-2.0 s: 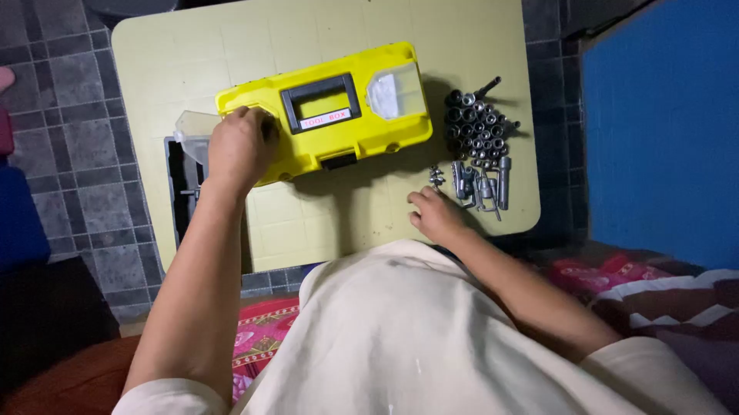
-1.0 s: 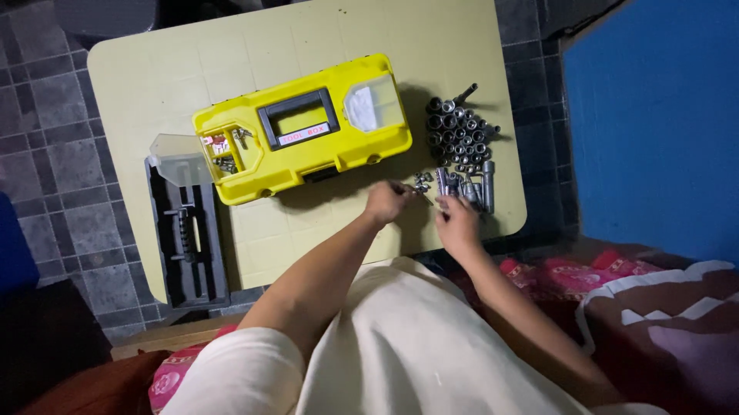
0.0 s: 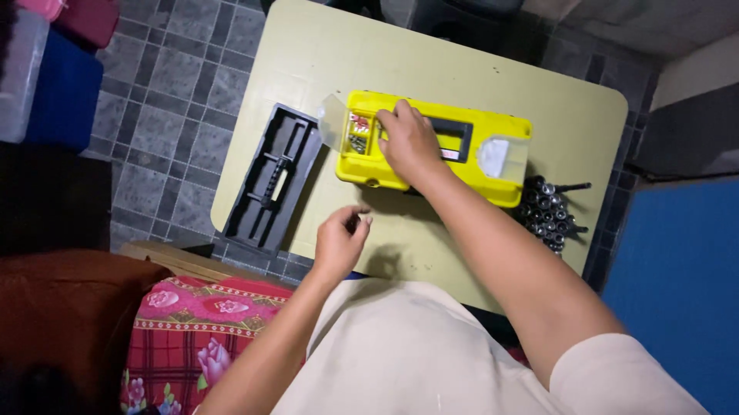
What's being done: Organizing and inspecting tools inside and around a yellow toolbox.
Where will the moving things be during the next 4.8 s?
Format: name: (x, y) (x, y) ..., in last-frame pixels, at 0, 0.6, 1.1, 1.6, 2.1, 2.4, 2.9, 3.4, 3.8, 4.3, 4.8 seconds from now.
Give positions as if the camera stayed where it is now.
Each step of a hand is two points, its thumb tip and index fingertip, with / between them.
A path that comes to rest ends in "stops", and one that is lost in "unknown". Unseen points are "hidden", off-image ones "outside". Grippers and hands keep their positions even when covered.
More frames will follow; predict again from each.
small steel bolt: hidden hidden (401, 168) (468, 253) (487, 252) (488, 250) (488, 250) hidden hidden hidden hidden
left hand: (367, 220)/(365, 212) (363, 210)/(361, 202) (397, 179)/(391, 159) (463, 254)/(463, 247) (484, 252)/(486, 239) (477, 267)/(479, 260) (397, 226)/(401, 226) (319, 190)/(327, 188) (336, 172)/(342, 172) (327, 174)/(333, 170) (320, 177)/(327, 175)
right hand: (383, 141)/(380, 117) (375, 133)/(376, 123) (415, 160)/(410, 159) (508, 251)/(507, 245) (537, 291)/(536, 284) (501, 293)/(500, 288) (427, 218)/(426, 204) (361, 153)/(362, 132) (363, 151)/(368, 142) (398, 139)/(398, 122) (388, 134)/(389, 128)

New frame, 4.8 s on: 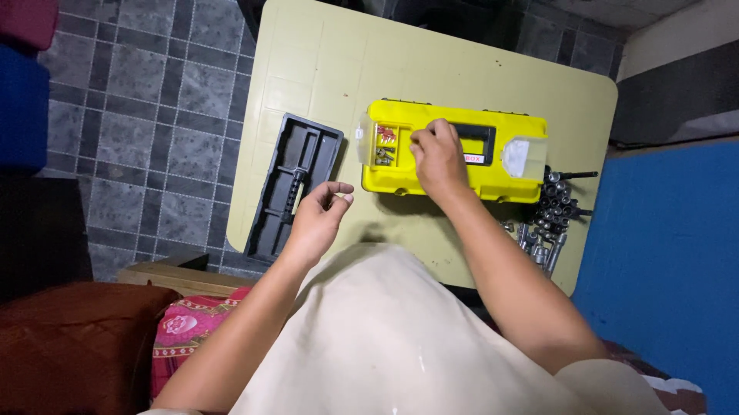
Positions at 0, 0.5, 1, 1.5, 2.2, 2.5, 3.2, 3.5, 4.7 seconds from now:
small silver washer: (345, 197) (352, 200) (375, 205) (365, 208) (341, 204) (335, 204) (341, 205) (327, 209) (334, 210)
bunch of small nuts and bolts: (385, 156) (385, 156) (391, 159) (391, 155) (394, 156) (403, 149) (393, 150) stops
left hand: (349, 198)/(352, 193) (313, 165)/(364, 177) (303, 163)/(387, 165) (335, 193)/(379, 168) (320, 187)/(350, 171) (317, 187)/(344, 172) (338, 187)/(355, 178) (324, 189)/(342, 182) (331, 191)/(349, 184)
right hand: (414, 147)/(415, 140) (442, 137)/(440, 134) (397, 167)/(397, 160) (399, 169)/(394, 152) (395, 168)/(397, 160) (406, 152)/(405, 150) (394, 158)/(398, 144) (395, 155)/(397, 144) (401, 153)/(404, 152)

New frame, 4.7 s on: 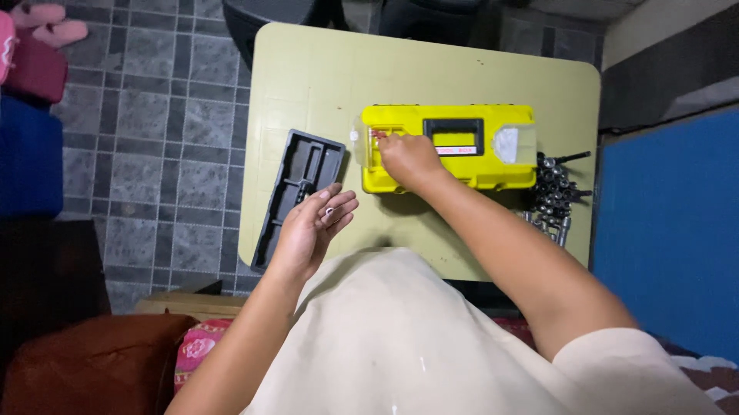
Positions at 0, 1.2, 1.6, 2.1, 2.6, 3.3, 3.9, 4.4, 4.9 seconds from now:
yellow toolbox: (448, 148) (448, 148) (448, 148) (448, 148) (448, 148) (448, 148) (448, 148) (431, 154) (432, 156)
bunch of small nuts and bolts: (382, 150) (508, 224) (500, 218) stops
left hand: (323, 193)/(341, 186) (477, 245)/(468, 216) (473, 260)/(462, 236) (479, 279)/(465, 255) (493, 283)/(482, 260) (405, 220)/(387, 202) (340, 169)/(325, 152) (340, 172)/(331, 152) (343, 172)/(335, 152)
right hand: (389, 152)/(391, 150) (522, 221)/(522, 219) (517, 222)/(511, 212) (515, 259)/(520, 230) (522, 255)/(525, 223) (555, 199)/(565, 184) (381, 176)/(373, 146) (376, 159)/(360, 141) (378, 165)/(359, 144)

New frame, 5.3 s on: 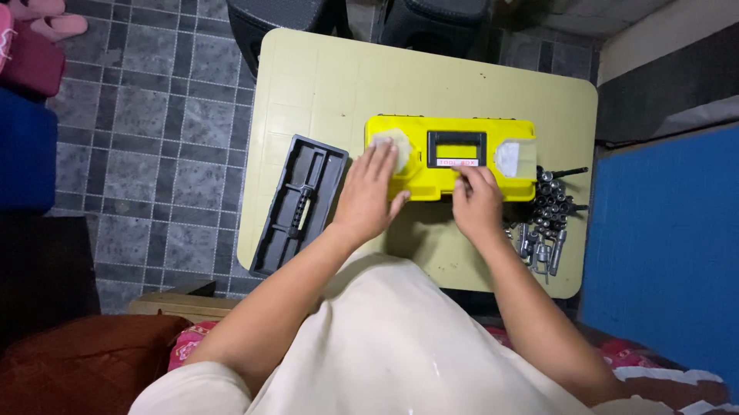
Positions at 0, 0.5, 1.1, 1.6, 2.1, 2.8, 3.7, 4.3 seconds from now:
yellow toolbox: (450, 158) (447, 158) (444, 156) (441, 161) (418, 174) (433, 174) (433, 181) (429, 161)
left hand: (402, 191)/(388, 146) (409, 198)/(404, 160) (400, 199)/(399, 160) (386, 159)/(367, 156) (362, 184)/(344, 168) (327, 242)/(318, 210) (372, 212)/(366, 178) (367, 208)/(361, 164)
right hand: (460, 182)/(456, 168) (464, 156)/(463, 125) (480, 179)/(492, 155) (525, 176)/(524, 173) (494, 216)/(507, 213) (445, 215)/(435, 213) (478, 187)/(482, 168) (517, 148)/(523, 121)

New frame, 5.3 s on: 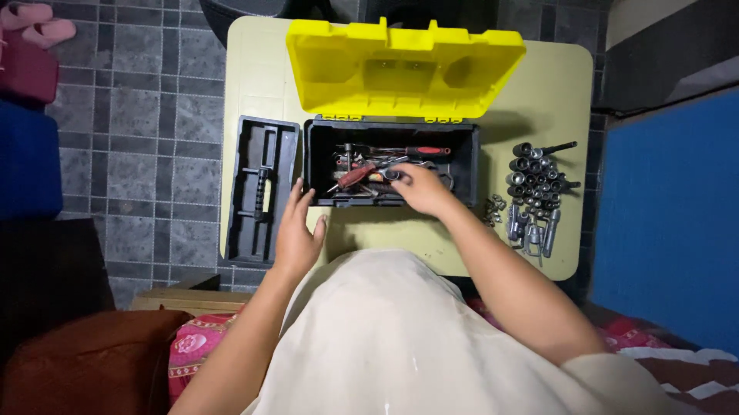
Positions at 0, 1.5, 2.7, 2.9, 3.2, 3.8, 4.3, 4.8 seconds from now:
red-handled screwdriver: (365, 171) (515, 189) (495, 168) stops
ratchet wrench with red and black grip: (404, 151) (404, 151) (387, 152) (379, 154) (381, 150) (410, 215) (425, 211) (385, 209)
left hand: (322, 216)/(310, 189) (392, 212)/(391, 189) (341, 223)/(334, 200) (333, 226)/(325, 203) (330, 224)/(321, 202) (372, 196)/(362, 145) (380, 186)/(385, 147) (357, 187)/(346, 148)
right hand: (396, 183)/(394, 171) (510, 202)/(508, 185) (412, 169)/(415, 149) (413, 160)/(410, 152) (406, 165)/(413, 149) (428, 237)/(416, 244) (424, 237)/(422, 216) (392, 245)/(391, 213)

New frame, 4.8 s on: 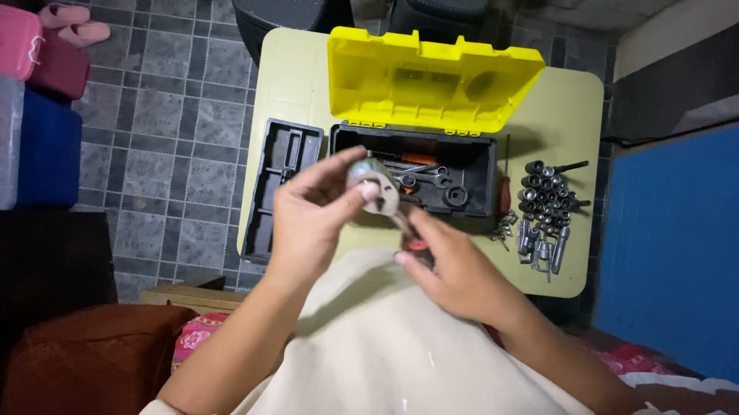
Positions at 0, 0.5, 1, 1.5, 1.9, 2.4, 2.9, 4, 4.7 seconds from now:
ratchet wrench with red and black grip: (400, 218) (419, 217) (421, 216) (420, 218) (408, 217) (384, 242) (402, 209) (422, 207) (417, 206)
left hand: (375, 194)/(366, 157) (408, 197)/(401, 160) (401, 224)/(406, 199) (401, 221)/(402, 192) (409, 228)/(416, 223) (405, 207)/(416, 188) (404, 207)/(400, 183) (408, 214)/(407, 181) (408, 215)/(404, 182)
right hand: (404, 253)/(405, 223) (409, 241)/(410, 216) (425, 234)/(410, 195) (407, 235)/(411, 196) (428, 211)/(415, 166) (429, 193)/(438, 164) (417, 194)/(433, 188) (437, 190)/(425, 195) (429, 198)/(439, 205)

